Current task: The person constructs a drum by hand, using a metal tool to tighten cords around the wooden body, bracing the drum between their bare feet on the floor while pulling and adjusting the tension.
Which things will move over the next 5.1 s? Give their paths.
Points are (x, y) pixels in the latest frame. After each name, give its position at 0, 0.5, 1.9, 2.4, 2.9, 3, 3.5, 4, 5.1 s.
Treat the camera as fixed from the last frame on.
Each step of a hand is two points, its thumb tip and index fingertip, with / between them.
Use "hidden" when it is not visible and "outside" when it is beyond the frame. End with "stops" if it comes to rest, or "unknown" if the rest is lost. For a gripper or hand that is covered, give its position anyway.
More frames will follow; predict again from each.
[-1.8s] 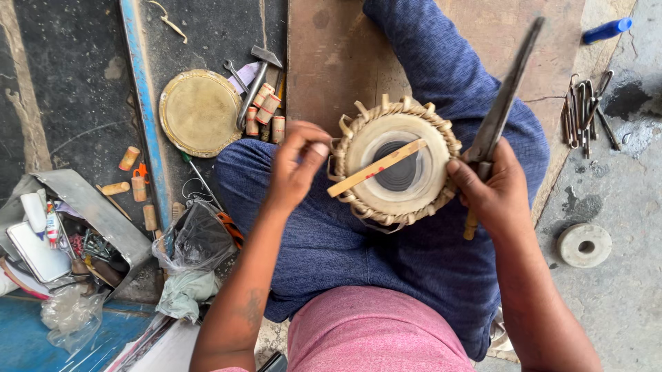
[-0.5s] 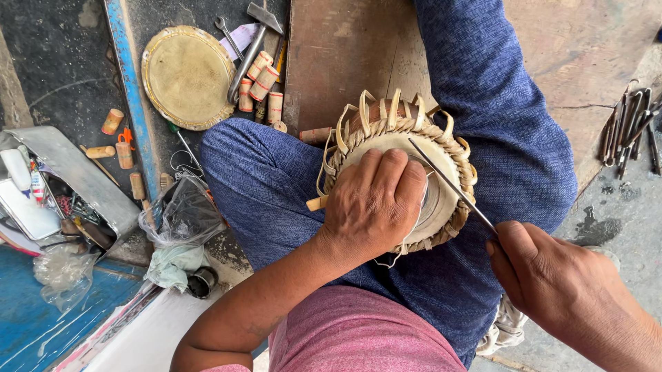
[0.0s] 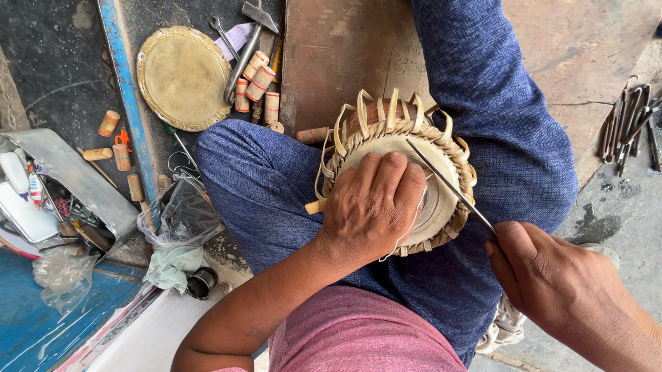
small laced tabla drum: (399, 174) (401, 175) (411, 169) (412, 170) (415, 171) (417, 172) (416, 177) (416, 172) (412, 190)
long metal blade with wooden handle: (461, 198) (465, 200) (465, 233) (452, 240) (441, 247) (440, 250) (431, 249) (510, 246) (561, 165)
flat bamboo stick with red marks: (317, 207) (319, 206) (329, 180) (333, 171) (340, 160) (343, 158) (351, 148) (396, 194) (396, 194)
thin strip of trimmed hide: (398, 246) (398, 246) (398, 246) (398, 246) (398, 246) (398, 246) (398, 246) (367, 287) hidden
left hand: (420, 190)/(414, 168) (420, 188)/(414, 169) (436, 193)/(435, 178) (432, 201)/(433, 187) (434, 206)/(437, 191) (435, 207)/(440, 193) (434, 211)/(447, 196) (431, 239)/(443, 218) (353, 115)/(365, 110)
right hand: (492, 258)/(508, 246) (490, 256)/(513, 254) (462, 288)/(485, 285) (443, 296)/(465, 296) (426, 299)/(445, 297) (421, 299)/(441, 298) (409, 300)/(427, 298) (466, 278)/(469, 282) (480, 198)/(501, 195)

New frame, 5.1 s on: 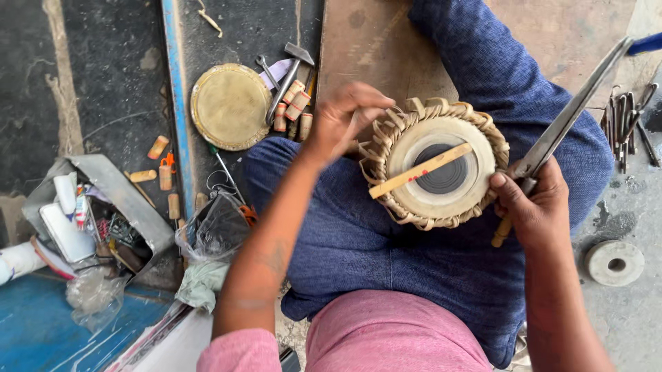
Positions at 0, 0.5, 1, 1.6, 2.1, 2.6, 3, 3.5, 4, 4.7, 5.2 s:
small laced tabla drum: (434, 163) (446, 151) (439, 142) (436, 137) (437, 132) (442, 125) (448, 124) (455, 124) (461, 123) (462, 149) (457, 161)
long metal blade with wooden handle: (556, 136) (550, 130) (512, 176) (500, 189) (499, 200) (499, 207) (496, 217) (492, 226) (486, 239) (472, 244) (543, 221)
flat bamboo stick with red marks: (421, 170) (436, 152) (412, 169) (366, 187) (369, 180) (371, 171) (373, 165) (377, 155) (384, 148) (394, 136) (471, 165)
left hand: (378, 113)/(389, 106) (438, 186)/(443, 171) (444, 166)/(444, 145) (451, 162)/(446, 146) (458, 164)/(453, 152) (465, 166)/(460, 151) (468, 169)/(463, 155) (472, 171)/(473, 158) (475, 180)/(485, 165) (479, 181)/(482, 169) (489, 125)/(495, 121)
right hand: (493, 176)/(511, 172) (490, 170)/(508, 168) (520, 222)/(545, 213) (534, 235)/(554, 229) (519, 247)/(540, 244) (510, 256)/(529, 252) (501, 264)/(523, 262) (489, 274)/(510, 272) (475, 284)/(495, 281) (457, 284)/(465, 287) (512, 240)/(510, 246)

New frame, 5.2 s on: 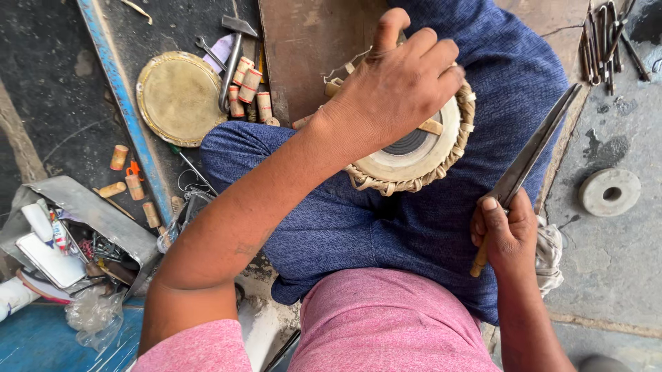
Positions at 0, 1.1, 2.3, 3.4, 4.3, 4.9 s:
small laced tabla drum: (405, 126) (406, 134) (387, 121) (390, 114) (397, 116) (396, 116)
long metal blade with wooden handle: (519, 174) (534, 111) (475, 147) (471, 170) (467, 194) (455, 215)
flat bamboo stick with red marks: (428, 126) (428, 126) (382, 131) (322, 144) (326, 132) (329, 116)
left hand: (441, 77)/(449, 71) (383, 69)/(376, 58) (401, 133)/(399, 101) (428, 130)/(420, 113) (438, 133)/(433, 124) (442, 145)/(438, 133)
right hand: (489, 198)/(488, 204) (457, 172)/(487, 162) (494, 194)/(516, 187) (481, 223)/(503, 216) (461, 248)/(481, 242) (441, 261)/(462, 252)

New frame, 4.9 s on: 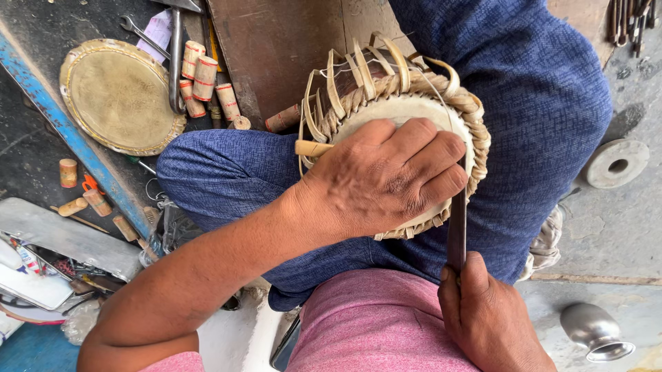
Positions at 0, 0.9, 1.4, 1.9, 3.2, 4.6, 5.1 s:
small laced tabla drum: (395, 143) (403, 171) (403, 171) (396, 170) (390, 203) (381, 180) (390, 172)
long metal blade with wooden handle: (456, 225) (559, 218) (531, 203) (569, 128) (503, 160) (493, 183) (489, 193)
flat bamboo stick with red marks: (312, 149) (376, 175) (376, 175) (376, 175) (409, 166) (315, 206) (314, 194)
thin curled strip of trimmed hide: (429, 83) (429, 83) (358, 92) (399, 34) stops
left hand: (450, 181)/(446, 166) (436, 127)/(472, 110) (375, 203)/(364, 206) (364, 85)/(378, 34) (407, 189)/(381, 160) (432, 175)/(423, 161) (436, 177)/(430, 160)
right hand: (441, 276)/(463, 267) (507, 253)/(504, 255) (491, 243)/(489, 242) (458, 178)/(493, 168) (530, 226)/(558, 214) (519, 249)/(544, 238) (506, 259)/(528, 250)

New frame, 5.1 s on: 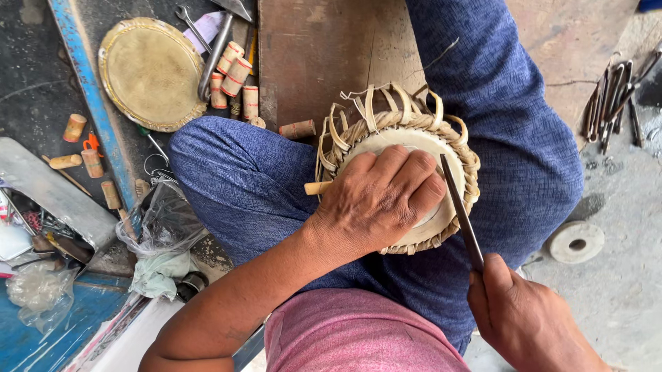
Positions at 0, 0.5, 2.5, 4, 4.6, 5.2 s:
small laced tabla drum: (400, 173) (403, 174) (413, 173) (400, 185) (392, 191) (395, 179)
long metal blade with wooden handle: (464, 222) (459, 237) (545, 204) (549, 169) (487, 190) (469, 201)
flat bamboo stick with red marks: (319, 188) (323, 175) (398, 160) (378, 186) (314, 205) (316, 213)
left hand: (429, 192)/(427, 176) (435, 200)/(440, 183) (332, 50)/(317, 16) (372, 201)/(396, 177) (405, 195)/(412, 167) (414, 191)/(421, 161)
right hand: (470, 283)/(489, 277) (451, 295)/(471, 290) (458, 226)/(480, 226) (460, 222)/(486, 205) (488, 251)/(510, 250) (494, 269)/(509, 253)

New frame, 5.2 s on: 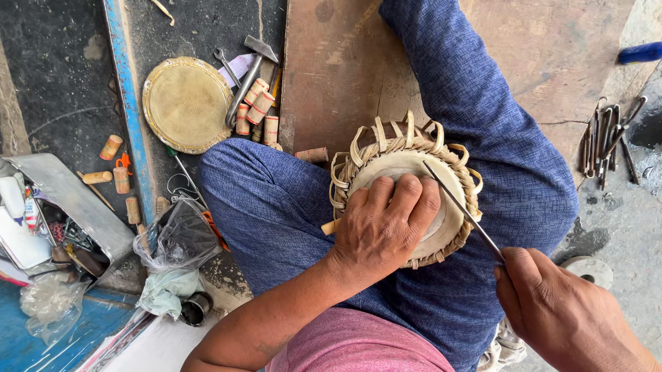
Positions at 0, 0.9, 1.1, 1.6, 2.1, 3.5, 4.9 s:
small laced tabla drum: (405, 193) (403, 188) (403, 187) (402, 186) (402, 186) (410, 190) (405, 206)
long metal blade with wooden handle: (473, 221) (471, 228) (470, 233) (464, 245) (458, 259) (512, 239) (543, 141)
flat bamboo stick with red marks: (331, 227) (333, 219) (333, 218) (330, 213) (331, 204) (376, 119) (450, 78)
left hand: (422, 205)/(428, 179) (431, 207)/(428, 190) (431, 210)/(428, 191) (429, 215)/(430, 195) (431, 221)/(431, 203) (377, 121)/(389, 97) (420, 115)/(411, 61)
right hand: (498, 286)/(512, 270) (486, 291)/(505, 292) (483, 295)/(501, 294) (466, 304)/(487, 302) (448, 312)/(468, 311) (443, 273)/(457, 270) (474, 176)/(497, 176)

